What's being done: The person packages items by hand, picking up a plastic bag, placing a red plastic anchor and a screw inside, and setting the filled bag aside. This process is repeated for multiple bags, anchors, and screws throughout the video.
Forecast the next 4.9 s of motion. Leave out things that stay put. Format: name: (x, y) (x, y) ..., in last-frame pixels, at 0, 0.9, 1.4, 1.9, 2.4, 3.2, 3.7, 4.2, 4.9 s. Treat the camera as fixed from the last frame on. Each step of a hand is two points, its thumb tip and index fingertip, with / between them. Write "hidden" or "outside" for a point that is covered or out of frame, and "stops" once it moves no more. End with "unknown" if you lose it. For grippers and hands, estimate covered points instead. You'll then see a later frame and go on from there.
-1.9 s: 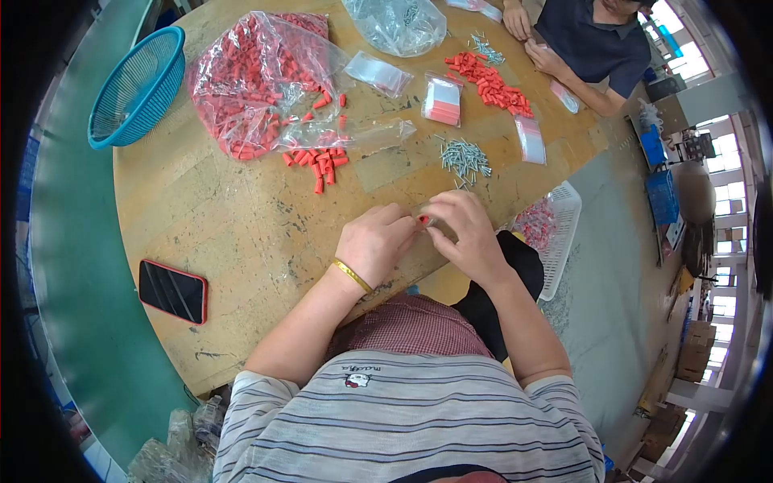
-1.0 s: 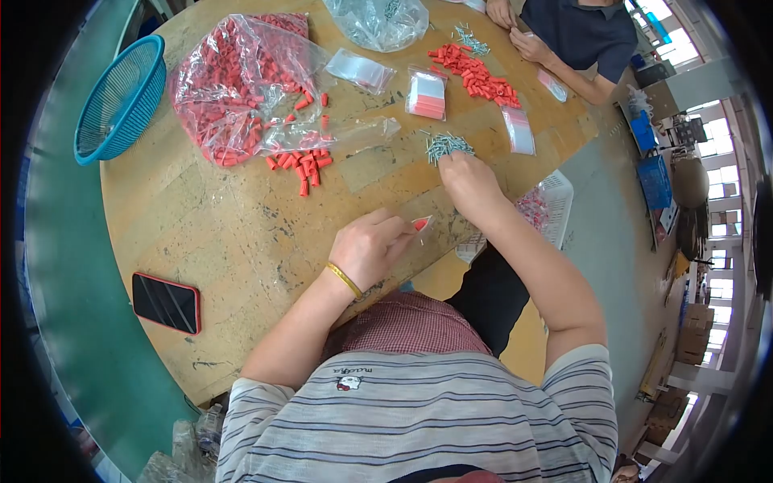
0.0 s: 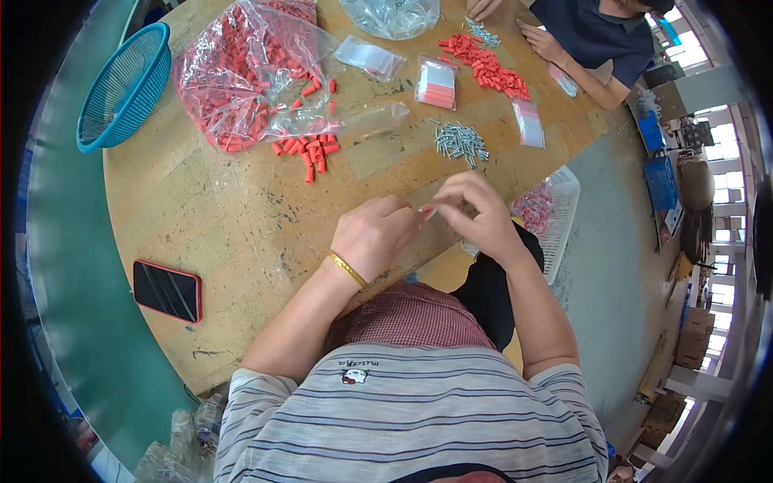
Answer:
small clear zip bag: (429, 213) (386, 168) (405, 202) (410, 204) (415, 213) hidden hidden hidden hidden
small clear zip bag: hidden hidden hidden hidden hidden hidden hidden (423, 239) (431, 256)
small stack of empty zip bags: hidden (345, 194) (380, 216) (367, 204) (375, 212) (399, 240) (399, 227) (410, 235) (412, 238)
red plastic anchors: (426, 210) (390, 172) (401, 191) (412, 209) (416, 219) hidden hidden hidden hidden
silver screws: (435, 205) (381, 179) (392, 194) (403, 210) hidden hidden hidden hidden hidden
left hand: (408, 226)/(415, 217) (367, 185)/(365, 176) (393, 212)/(395, 202) (396, 201)/(394, 192) (403, 212)/(403, 210) (404, 199)/(420, 197) (415, 213)/(419, 194) (442, 255)/(437, 206) (442, 250)/(445, 212)
right hand: (443, 210)/(442, 198) (409, 240)/(405, 231) (416, 198)/(412, 188) (426, 201)/(422, 194) (423, 206)/(424, 205) (535, 221)/(534, 217) (420, 227)/(418, 225) (428, 234)/(427, 234) (438, 237)/(440, 244)

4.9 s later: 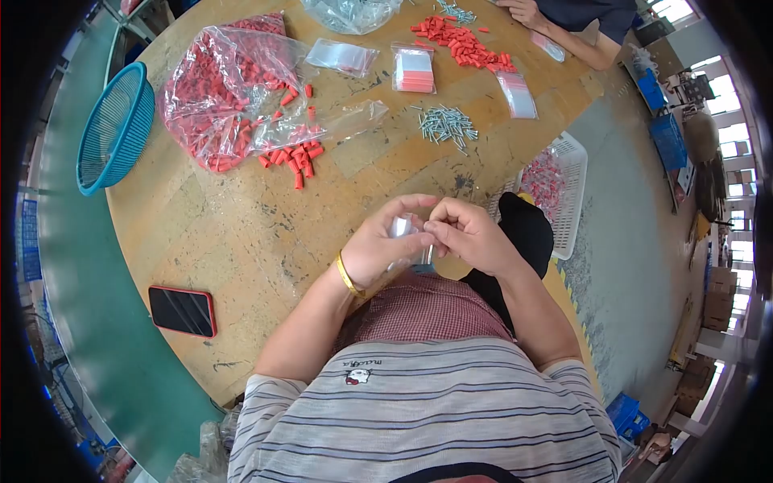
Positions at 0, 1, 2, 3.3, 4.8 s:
small clear zip bag: (424, 245) (423, 219) (417, 204) (426, 223) (400, 191)
small stack of empty zip bags: (401, 229) hidden (385, 221) hidden hidden
left hand: (433, 238)/(433, 199) (416, 232)/(417, 222) (411, 220)/(399, 220) (415, 236)/(413, 228) (391, 208)/(390, 201)
right hand: (429, 225)/(432, 232) (428, 215)/(436, 213) (423, 220)/(431, 213) (325, 153)/(316, 138) (416, 202)/(406, 189)

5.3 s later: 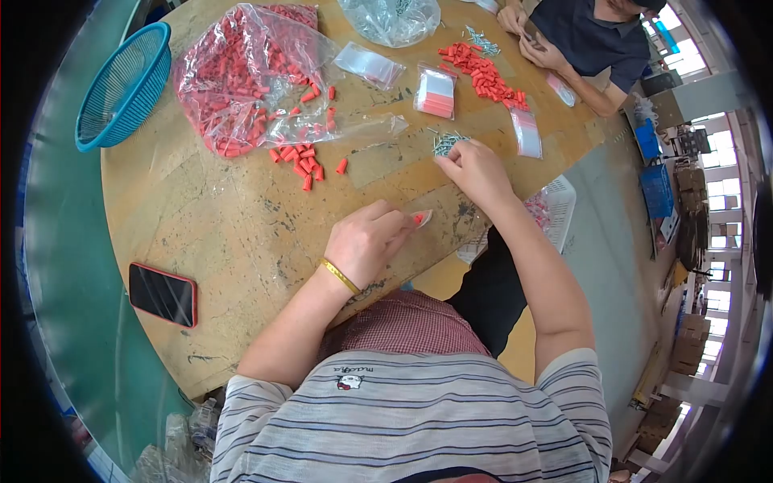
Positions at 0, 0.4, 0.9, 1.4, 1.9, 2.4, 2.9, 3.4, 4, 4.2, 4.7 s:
small clear zip bag: (420, 219) (420, 219) (423, 222) (421, 220) (414, 217) (420, 216) (424, 227) (438, 252) hidden hidden hidden
small stack of empty zip bags: hidden hidden hidden hidden hidden hidden (379, 225) (390, 235) (400, 255) (406, 263) (400, 252)
red plastic anchors: (418, 219) (418, 220) (420, 222) (419, 221) (412, 225) (420, 215) (428, 236) (442, 260) hidden hidden hidden
silver screws: hidden hidden (451, 168) (437, 188) (420, 214) (418, 222) (416, 230) (430, 267) hidden hidden hidden
left hand: (403, 231)/(406, 225) (405, 232)/(407, 225) (406, 234)/(409, 228) (405, 232)/(408, 226) (403, 231)/(406, 224) (403, 224)/(407, 216) (408, 224)/(405, 221) (413, 238)/(421, 227) (417, 229)/(433, 221) (423, 237)/(438, 228) (425, 249)/(431, 240)
right hand: (443, 161)/(454, 161) (441, 162)/(444, 158) (460, 172)/(463, 168) (441, 158)/(441, 157) (426, 219)/(428, 209) (436, 221)/(435, 208) (438, 222)/(434, 222) (452, 232)/(452, 230) (459, 249)/(460, 240) (428, 256)/(427, 252) (457, 251)/(453, 242)

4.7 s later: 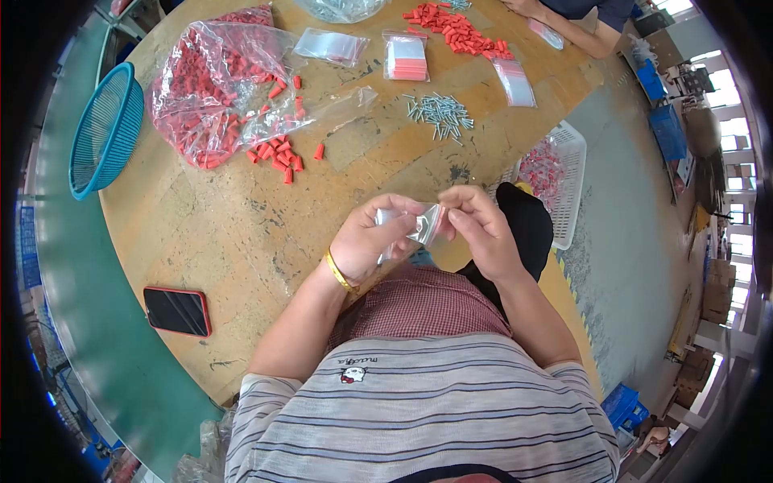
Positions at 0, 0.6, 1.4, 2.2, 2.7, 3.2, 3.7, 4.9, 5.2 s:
small clear zip bag: (428, 225) (428, 220) (427, 226) (414, 210) (421, 205) (413, 200) (423, 214) (396, 188) (395, 194)
small stack of empty zip bags: (386, 229) (385, 225) (389, 229) (375, 215) (381, 218) (387, 221) (393, 223) hidden hidden
red plastic anchors: (319, 151) (319, 151) (319, 151) (319, 151) (319, 151) (319, 151) hidden (403, 187) (401, 192)
left hand: (412, 222)/(418, 211) (415, 223)/(411, 215) (414, 230)/(411, 220) (399, 209)/(398, 205) (415, 229)/(411, 213) (408, 227)/(401, 214) (405, 232)/(403, 221) (389, 206)/(384, 200) (390, 205)/(380, 206)
right hand: (448, 219)/(442, 209) (441, 218)/(441, 212) (440, 220)/(439, 214) (426, 214)/(431, 216) (423, 206)/(426, 211) (414, 200)/(418, 209) (330, 160)/(314, 153) (409, 192)/(400, 172) (409, 203)/(396, 184)

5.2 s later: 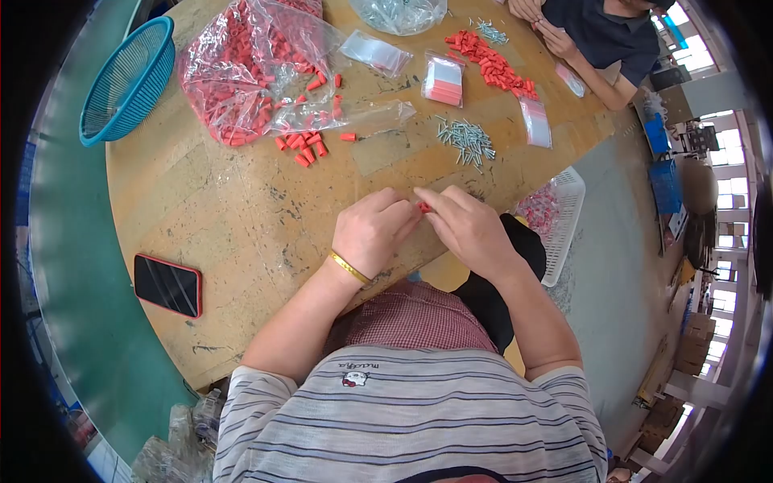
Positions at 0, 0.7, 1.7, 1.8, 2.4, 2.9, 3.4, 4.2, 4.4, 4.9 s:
small clear zip bag: (422, 208) hidden (430, 209) (429, 207) (430, 204) (431, 218) (429, 231) hidden hidden hidden
small stack of empty zip bags: hidden hidden hidden hidden hidden (385, 213) (390, 224) (413, 248) (414, 251) (407, 246)
red plastic anchors: (424, 208) hidden (424, 205) (423, 203) (423, 202) (433, 228) (424, 237) hidden hidden hidden
silver screws: hidden hidden (455, 171) (443, 188) (433, 204) (423, 224) hidden hidden hidden hidden
right hand: (433, 218)/(424, 199) (474, 163)/(472, 159) (459, 167)/(454, 166) (446, 187)/(442, 186) (452, 203)/(448, 191) (445, 213)/(441, 210) (440, 225)/(441, 223) (442, 257)/(439, 241) (442, 257)/(441, 246) (456, 237)/(458, 229)

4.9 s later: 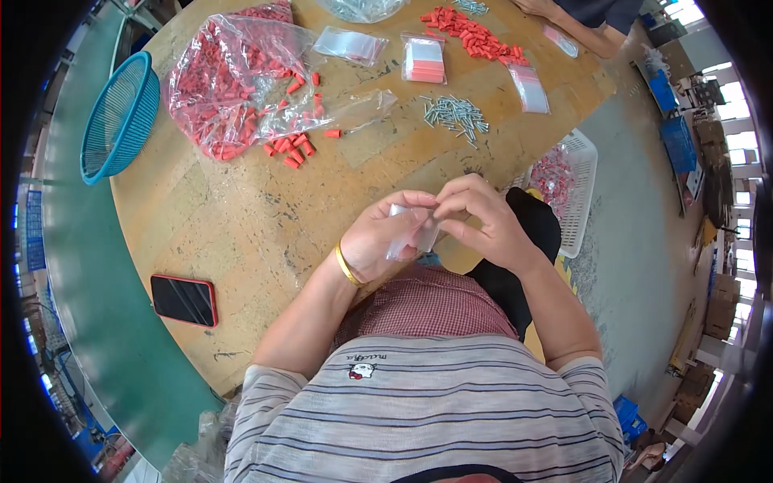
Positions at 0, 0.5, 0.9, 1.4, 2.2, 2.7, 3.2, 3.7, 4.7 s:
small clear zip bag: (425, 234) (425, 232) (452, 191) (392, 229) (361, 204) (346, 215) (344, 217) (340, 208) (350, 211)
small stack of empty zip bags: (400, 233) (399, 230) (398, 230) (358, 235) (326, 217) (324, 222) (322, 228) (328, 229) (331, 229)
left hand: (420, 209)/(432, 198) (417, 214)/(428, 198) (419, 223)/(427, 203) (387, 237)/(381, 225) (354, 219)/(335, 219) (351, 225)/(332, 224) (342, 225)/(339, 216) (342, 223)/(337, 218) (336, 222)/(334, 218)
right hand: (449, 218)/(449, 209) (444, 222)/(436, 208) (460, 181)/(465, 177) (406, 230)/(403, 225) (361, 206)/(368, 192) (349, 218)/(352, 215) (354, 221)/(356, 216) (351, 213)/(354, 206) (360, 213)/(364, 212)

